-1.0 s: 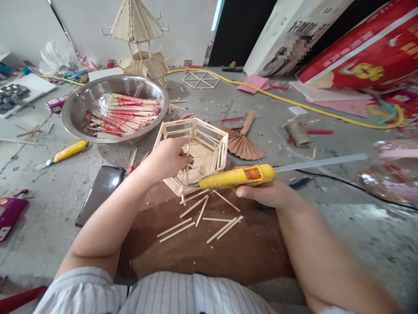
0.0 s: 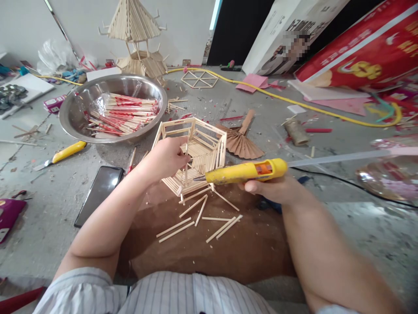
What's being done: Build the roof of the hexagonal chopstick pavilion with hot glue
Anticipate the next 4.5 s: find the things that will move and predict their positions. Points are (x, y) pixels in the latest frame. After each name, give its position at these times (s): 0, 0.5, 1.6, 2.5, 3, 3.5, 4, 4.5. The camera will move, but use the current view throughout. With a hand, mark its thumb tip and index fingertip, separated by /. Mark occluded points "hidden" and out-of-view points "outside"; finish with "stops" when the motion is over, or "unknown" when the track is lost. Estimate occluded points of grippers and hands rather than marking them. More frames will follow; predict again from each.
yellow hot glue gun: (252, 171) (247, 179) (289, 162) (266, 150) stops
left hand: (186, 159)/(191, 149) (184, 160)/(191, 146) (185, 158)/(190, 150) (186, 159)/(193, 150) (185, 160)/(194, 144) (170, 147)/(176, 134) (172, 146)/(170, 152) (170, 147)/(168, 152)
right hand: (240, 186)/(231, 179) (250, 190)/(241, 191) (282, 155)/(281, 172) (183, 142)/(185, 140) (182, 154)/(183, 149) (181, 156)/(182, 144) stops

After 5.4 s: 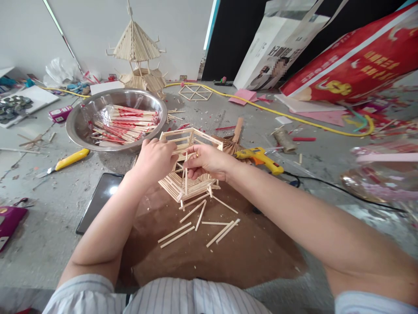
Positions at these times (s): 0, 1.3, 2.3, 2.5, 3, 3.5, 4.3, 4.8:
left hand: (174, 154)/(173, 153) (184, 198)/(188, 181) stops

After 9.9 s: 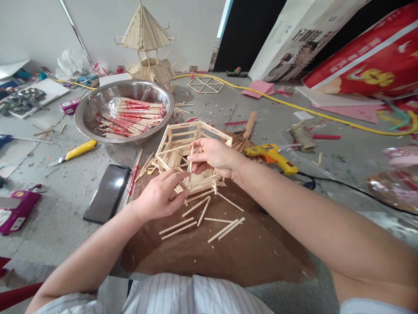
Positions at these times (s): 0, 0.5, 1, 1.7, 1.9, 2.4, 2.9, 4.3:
right hand: (188, 159)/(190, 149) (188, 159)/(190, 150) (188, 159)/(190, 149) (188, 159)/(190, 150) (188, 159)/(190, 150) (188, 159)/(190, 150) (188, 160)/(190, 150) (187, 159)/(194, 134)

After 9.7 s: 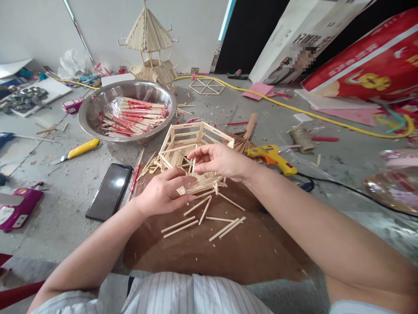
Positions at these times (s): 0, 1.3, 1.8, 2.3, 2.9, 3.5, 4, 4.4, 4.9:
left hand: (192, 199)/(196, 182) (192, 198)/(196, 182) (191, 198)/(196, 182) (191, 198)/(195, 181) (192, 199)/(196, 182) (191, 199)/(196, 181) (191, 199)/(196, 181) (190, 198)/(197, 179) (191, 199)/(198, 172)
right hand: (193, 171)/(188, 160) (193, 171)/(189, 160) (193, 171)/(189, 160) (193, 171)/(188, 160) (193, 171)/(188, 160) (193, 170)/(188, 160) (193, 170)/(189, 159) (191, 165)/(188, 159) (205, 147)/(206, 147)

